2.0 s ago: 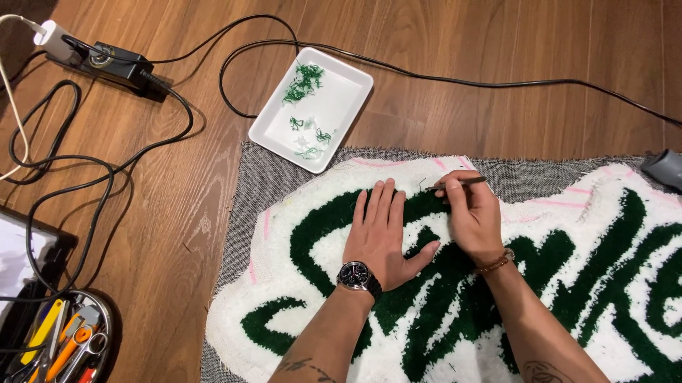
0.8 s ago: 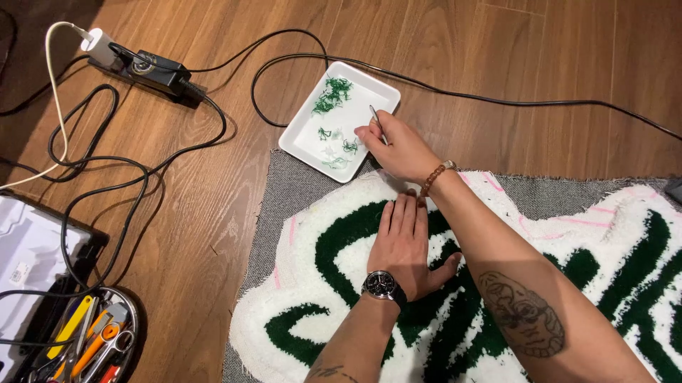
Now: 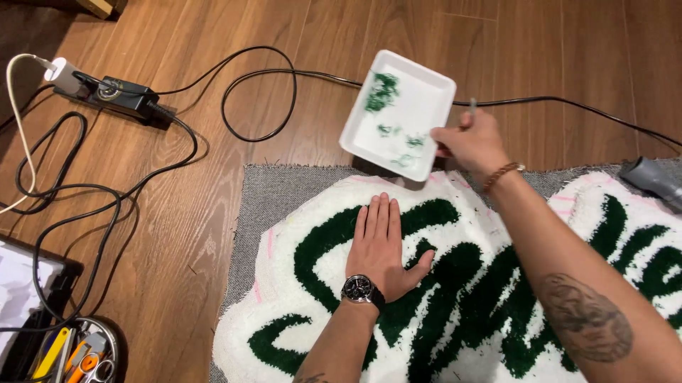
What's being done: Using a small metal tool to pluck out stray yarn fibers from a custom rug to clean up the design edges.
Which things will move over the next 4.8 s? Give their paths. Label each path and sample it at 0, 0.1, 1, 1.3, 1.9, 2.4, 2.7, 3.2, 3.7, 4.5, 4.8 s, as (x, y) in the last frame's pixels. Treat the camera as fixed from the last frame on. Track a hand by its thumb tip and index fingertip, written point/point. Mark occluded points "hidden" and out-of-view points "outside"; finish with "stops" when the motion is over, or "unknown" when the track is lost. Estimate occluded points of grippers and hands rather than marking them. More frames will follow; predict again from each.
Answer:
white plastic tray: (399, 115) (445, 130) (520, 159) (530, 157) stops
small metal tweezers: (472, 113) (523, 121) (490, 183) (479, 193) (441, 216) (463, 206) (469, 199) (472, 197) (445, 209) (442, 196) (501, 176)
left hand: (431, 254)/(394, 202) (430, 254)/(393, 203) (432, 256)/(420, 211) (432, 256)/(417, 209) (433, 256)/(410, 202) (445, 263)/(422, 202) (445, 248)/(402, 185) (437, 254)/(433, 212) (435, 240)/(395, 187) (437, 242)/(396, 189) (443, 247)/(414, 193)
right hand: (438, 135)/(463, 126) (483, 144)/(514, 136) (477, 209)/(493, 206) (462, 202)/(482, 209) (429, 221)/(423, 196) (454, 207)/(442, 201) (460, 206)/(443, 202) (461, 203)/(446, 201) (432, 212)/(426, 202) (428, 203)/(426, 202) (477, 176)/(477, 177)

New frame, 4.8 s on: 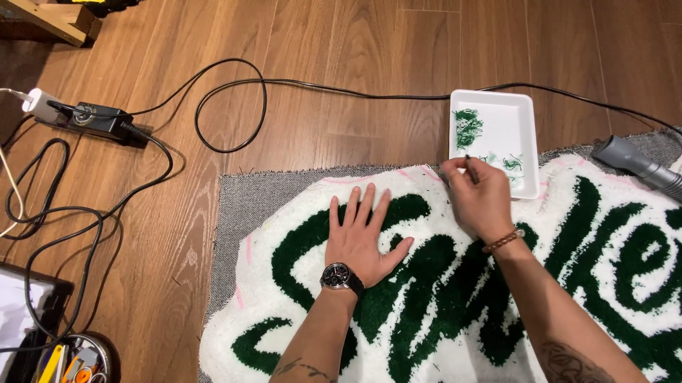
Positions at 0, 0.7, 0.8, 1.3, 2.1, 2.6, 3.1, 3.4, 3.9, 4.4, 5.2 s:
small metal tweezers: (469, 167) (472, 165) (446, 176) (420, 190) (420, 191) (421, 190) (420, 192) (432, 187) (430, 187) (419, 192) (419, 189)
left hand: (413, 241)/(385, 190) (412, 245)/(393, 202) (412, 244)/(390, 202) (411, 240)/(379, 195) stops
right hand: (446, 168)/(447, 170) (473, 157)/(453, 166) (443, 171)/(427, 179) (412, 197)/(406, 190) (411, 198)/(406, 194) (413, 196)/(406, 193) (411, 198)/(407, 195) (424, 191)/(418, 187) (423, 191)/(416, 188) (410, 197)/(406, 193) (410, 196)/(405, 190)

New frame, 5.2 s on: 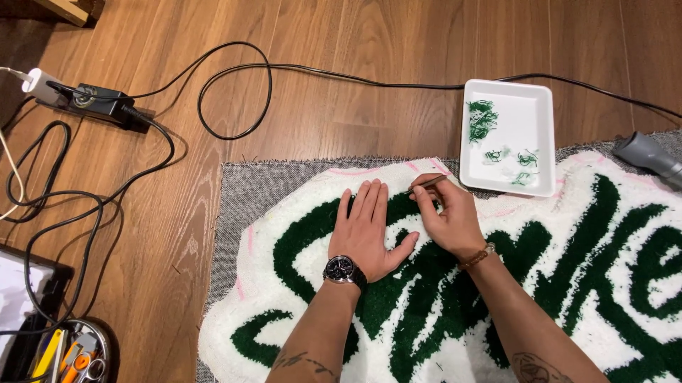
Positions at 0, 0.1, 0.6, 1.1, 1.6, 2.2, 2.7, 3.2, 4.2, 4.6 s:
small metal tweezers: (427, 184) (427, 185) (427, 179) (437, 175) (426, 182) (434, 177) (427, 183) (428, 178) (422, 183) (428, 177)
left hand: (418, 236)/(385, 186) (418, 236)/(385, 187) (403, 204)/(402, 189) (400, 187)/(402, 187) (396, 192)/(399, 191) (402, 198)/(402, 199) (393, 192)/(397, 189) (397, 195)/(398, 196) (396, 203)/(398, 190) (399, 206)/(396, 187)
right hand: (418, 191)/(413, 184) (419, 191)/(413, 185) (419, 183)/(414, 180) (430, 178)/(425, 176) (418, 190)/(413, 186) (425, 183)/(421, 181) (417, 192)/(412, 186) (418, 185)/(413, 181) (413, 189)/(409, 184) (420, 181)/(415, 178)

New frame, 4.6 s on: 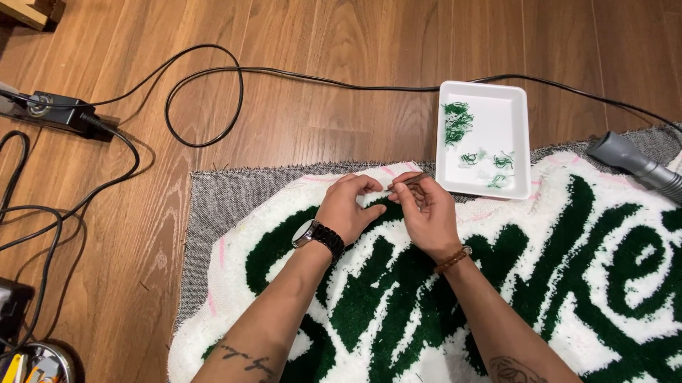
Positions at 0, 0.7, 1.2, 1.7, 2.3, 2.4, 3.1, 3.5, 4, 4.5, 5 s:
small metal tweezers: (408, 182) (404, 185) (419, 181) (417, 179) (512, 146) (529, 146) (424, 183) (414, 191) (480, 163) (506, 146) (413, 192)
left hand: (381, 210)/(377, 191) (379, 211)/(377, 196) (382, 213)/(375, 192) (393, 218)/(367, 188) (392, 216)/(372, 196) (393, 218)/(373, 196) (395, 217)/(380, 199) (395, 218)/(379, 201) (395, 218)/(379, 200) (392, 219)/(377, 205) (396, 218)/(378, 199)
right hand: (400, 186)/(396, 182) (397, 188)/(392, 184) (411, 183)/(405, 180) (392, 194)/(415, 201) (487, 151)/(507, 176) (506, 159)/(527, 175) (416, 183)/(407, 183) (400, 195)/(397, 192) (470, 159)/(460, 167) (505, 144)/(486, 154) (403, 197)/(400, 190)

